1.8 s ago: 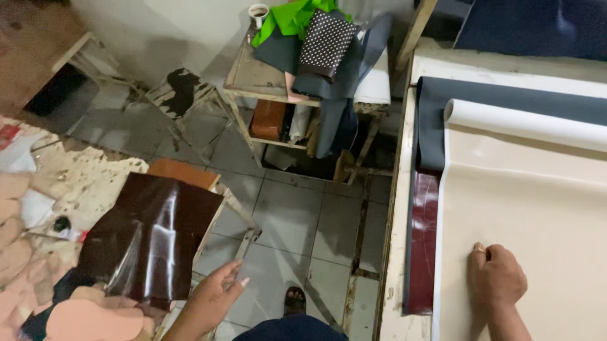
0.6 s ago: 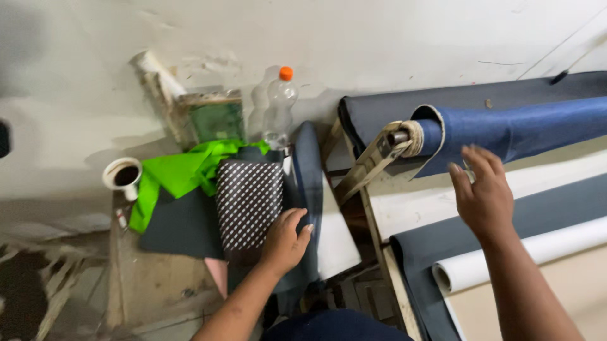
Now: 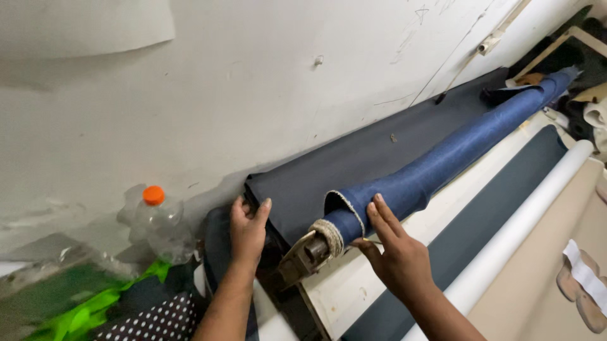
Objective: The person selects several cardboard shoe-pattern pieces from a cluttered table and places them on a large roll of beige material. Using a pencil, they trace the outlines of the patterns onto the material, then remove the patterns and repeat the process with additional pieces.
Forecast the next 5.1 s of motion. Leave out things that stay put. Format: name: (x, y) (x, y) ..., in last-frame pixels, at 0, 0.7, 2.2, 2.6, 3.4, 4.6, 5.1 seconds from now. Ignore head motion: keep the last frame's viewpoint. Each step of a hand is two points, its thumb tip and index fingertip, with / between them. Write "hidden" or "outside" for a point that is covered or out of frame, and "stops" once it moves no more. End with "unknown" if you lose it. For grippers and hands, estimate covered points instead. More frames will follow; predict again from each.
dark gray folded fabric sheet: (370, 156) (351, 147) (313, 182) (313, 182) (313, 182) hidden hidden
brown polka-dot fabric: (156, 322) (156, 322) (156, 322) outside outside stops
yellow pencil: (392, 262) (381, 265) (370, 240) (372, 228) hidden hidden hidden
left hand: (267, 203)/(247, 193) (307, 170)/(279, 131) outside outside outside outside outside
right hand: (353, 243)/(370, 205) (363, 261)/(378, 220) (366, 242)/(385, 202) (359, 234)/(371, 205) (312, 269)/(325, 246) (241, 319)/(254, 298) unknown

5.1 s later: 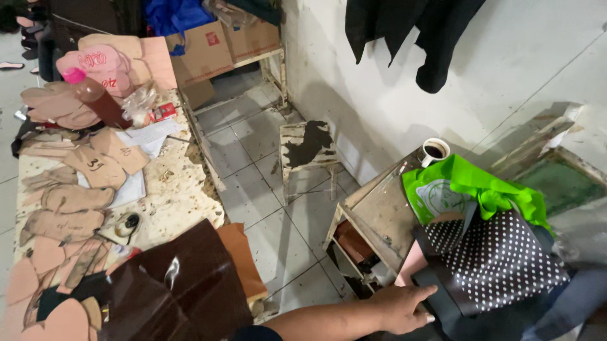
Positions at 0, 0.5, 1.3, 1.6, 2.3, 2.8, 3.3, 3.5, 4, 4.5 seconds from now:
dark green-gray fabric piece: (441, 298) (452, 337) (427, 228) stops
left hand: (431, 321)/(434, 286) outside/(415, 336) outside outside outside outside outside outside outside unknown

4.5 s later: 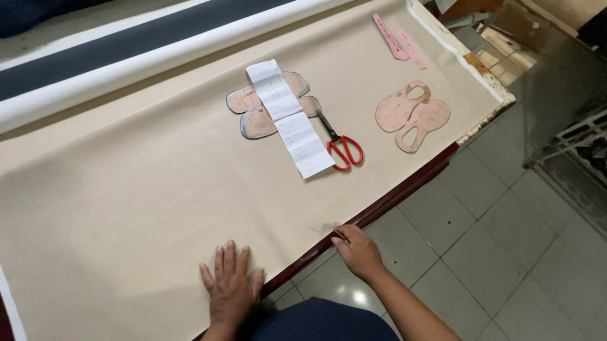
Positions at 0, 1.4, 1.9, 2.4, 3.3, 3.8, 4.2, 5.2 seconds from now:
left hand: (264, 266)/(246, 241) (182, 327)/(158, 321) outside outside outside outside outside outside
right hand: (331, 235)/(333, 223) (198, 226)/(194, 214) unknown

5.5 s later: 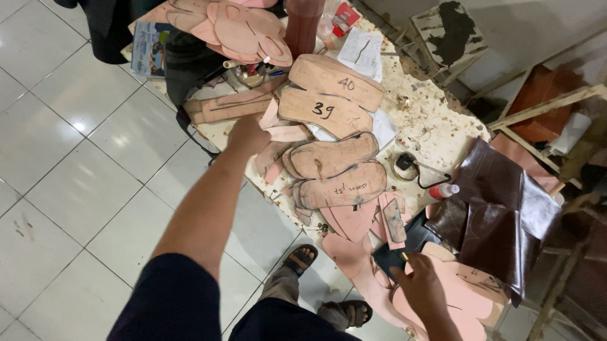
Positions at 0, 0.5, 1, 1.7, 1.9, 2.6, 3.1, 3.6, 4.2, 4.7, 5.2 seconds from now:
yellow pencil: (406, 258) (365, 241) (412, 245) (431, 234) hidden hidden hidden hidden hidden (511, 271) hidden
bunch of cardboard strap patterns: (280, 128) (375, 233) (402, 250) (425, 234) (372, 235) (316, 221) (315, 229) (305, 227) (312, 211) (330, 217) (456, 308)
long cardboard strap pattern: (270, 156) (270, 156) (290, 138) (275, 155) (306, 199) hidden hidden hidden hidden hidden hidden
small gray-stained cardboard pattern: (394, 221) (394, 221) (394, 221) (394, 221) (394, 221) (396, 220) (385, 228) (388, 226) (430, 179) (485, 261) outside
wide angled cardboard strap pattern: hidden hidden hidden hidden hidden hidden hidden hidden (406, 193) (419, 211) hidden
left hand: (270, 131)/(262, 115) (341, 249)/(347, 244) (283, 153)/(273, 132) (262, 178)/(266, 172) (292, 232)/(296, 221) (302, 233)/(307, 227) (298, 242)/(307, 234) (291, 240)/(299, 234) (299, 221)/(303, 213) (315, 226)/(324, 228) (430, 326)/(431, 313)
right hand: (391, 268)/(405, 255) (358, 252)/(352, 252) (391, 244)/(391, 249) (409, 235)/(410, 240) (365, 245)/(369, 239) (382, 224)/(399, 218) (379, 230)/(396, 222) (388, 221)/(397, 223) (423, 191)/(426, 192) (474, 271)/(475, 264) outside

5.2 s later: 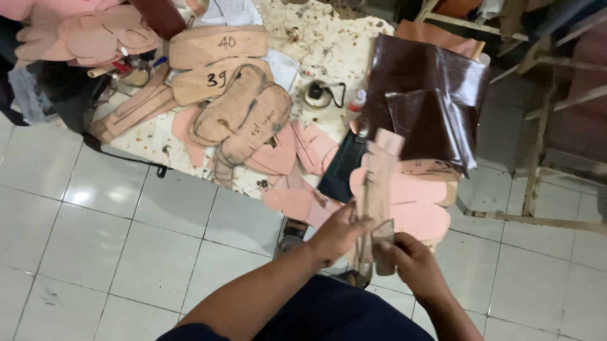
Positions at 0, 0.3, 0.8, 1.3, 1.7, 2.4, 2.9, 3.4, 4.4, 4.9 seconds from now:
bunch of cardboard strap patterns: (377, 194) (432, 225) (448, 204) (417, 186) (417, 198) (373, 181) (392, 170) (405, 187) (446, 224) (590, 319)
narrow cardboard strip: hidden hidden hidden (267, 135) (267, 135) (337, 167) (359, 150) (370, 170) (429, 199) (604, 300)
dark-edged cardboard insole patterns: (242, 112) (242, 112) (240, 108) (211, 100) (202, 102) (202, 102) (202, 102) (200, 95) (214, 93) hidden
pink rounded pattern piece: (275, 152) (275, 152) (269, 141) (240, 116) (229, 134) (233, 130) (233, 130) (230, 118) (245, 136) hidden
left hand: (372, 222)/(377, 211) (414, 228)/(411, 212) (276, 155)/(266, 128) (239, 139)/(247, 124) (276, 146)/(254, 126) (334, 198)/(340, 206) (243, 159)/(218, 149) (234, 137)/(231, 141) (403, 248)/(420, 224) (545, 325)/(559, 316)
right hand: (384, 243)/(380, 244) (423, 251)/(414, 250) (435, 227)/(428, 224) (406, 209)/(400, 209) (404, 221)/(399, 220) (364, 200)/(358, 200) (386, 185)/(380, 184) (398, 204)/(390, 203) (435, 243)/(424, 236) outside/(566, 333)

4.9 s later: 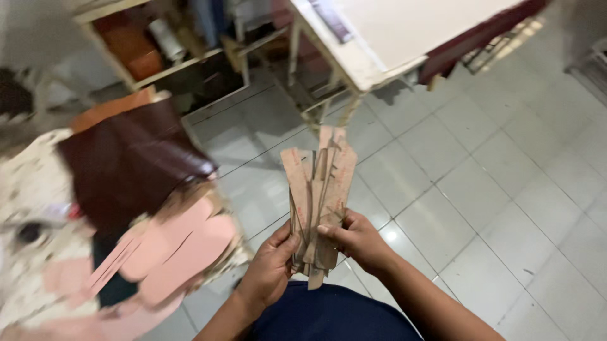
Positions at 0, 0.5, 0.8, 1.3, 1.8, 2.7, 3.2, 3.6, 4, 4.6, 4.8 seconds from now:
bunch of cardboard strap patterns: (321, 201) (421, 124) (487, 100) (487, 37) outside outside outside outside outside outside outside
left hand: (296, 234)/(307, 217) (383, 138)/(387, 138) (410, 86)/(407, 79) (407, 56)/(394, 37) (398, 65)/(382, 50) (415, 35)/(405, 23) (417, 33)/(406, 24) (416, 37)/(403, 29) stops
right hand: (323, 227)/(319, 223) (417, 139)/(410, 140) (476, 110)/(471, 114) (479, 44)/(475, 52) outside outside outside (468, 6)/(459, 5) (458, 10)/(463, 8) (458, 8)/(465, 7) (459, 5)/(463, 8)

